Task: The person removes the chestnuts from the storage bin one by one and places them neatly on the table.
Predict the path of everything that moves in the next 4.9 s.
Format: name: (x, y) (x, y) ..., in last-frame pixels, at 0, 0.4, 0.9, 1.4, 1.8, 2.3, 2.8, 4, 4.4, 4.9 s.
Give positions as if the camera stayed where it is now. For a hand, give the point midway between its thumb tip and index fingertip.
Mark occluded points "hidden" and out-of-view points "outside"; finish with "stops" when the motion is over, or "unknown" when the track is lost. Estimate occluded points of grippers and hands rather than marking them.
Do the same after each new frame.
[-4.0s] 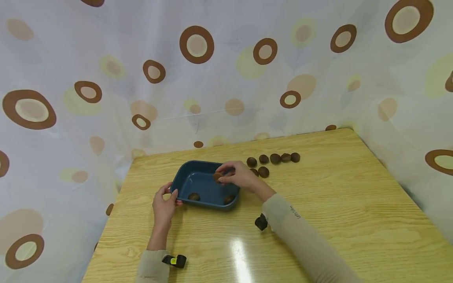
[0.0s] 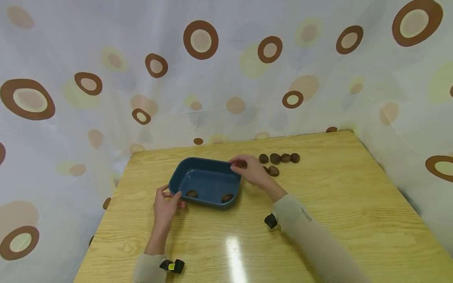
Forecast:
blue plastic storage bin: (205, 182) (206, 190) (214, 192) stops
brown chestnut: (192, 193) (192, 193) (192, 193) (199, 192) (201, 197) (200, 195) (205, 190) (239, 170) (262, 166) (285, 164)
left hand: (182, 186) (181, 182) (192, 181) stops
right hand: (236, 164) (214, 175) (206, 183) (205, 192) (204, 198) (203, 195) (208, 190) (242, 169) (263, 165) (285, 163)

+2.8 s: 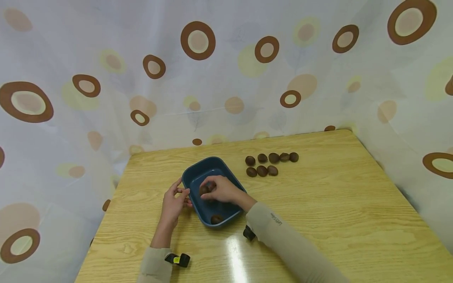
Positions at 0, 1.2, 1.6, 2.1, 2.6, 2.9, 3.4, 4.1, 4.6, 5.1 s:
brown chestnut: (204, 190) (238, 169) (260, 166) (284, 163) (284, 166) (283, 168) stops
right hand: (207, 190) (241, 169) (262, 164) (283, 162) (285, 165) (284, 166) (284, 166) (285, 166) (284, 163) (265, 156)

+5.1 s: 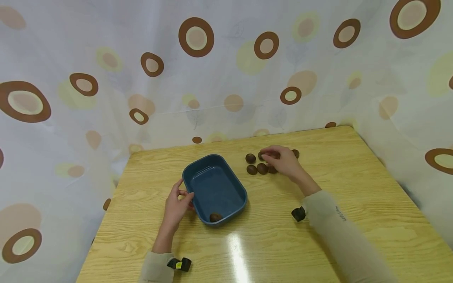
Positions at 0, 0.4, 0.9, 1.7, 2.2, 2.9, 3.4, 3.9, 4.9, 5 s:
brown chestnut: (215, 217) (215, 217) (215, 217) (211, 211) (211, 210) (211, 195) (218, 186) (237, 174) (279, 162) (284, 160)
right hand: (265, 154) (232, 172) (214, 191) (215, 210) (216, 211) (215, 194) (222, 184) (240, 173) (281, 160) (285, 158)

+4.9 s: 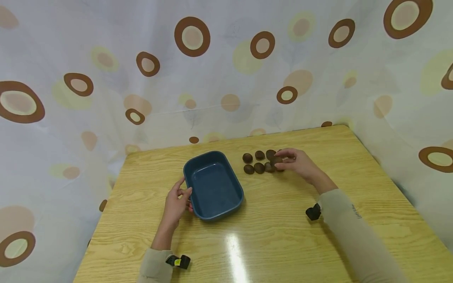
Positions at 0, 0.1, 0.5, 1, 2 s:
brown chestnut: (276, 161) (281, 160) (292, 160) (292, 164) (291, 166)
right hand: (278, 159) (282, 158) (293, 157) (292, 161) (294, 163)

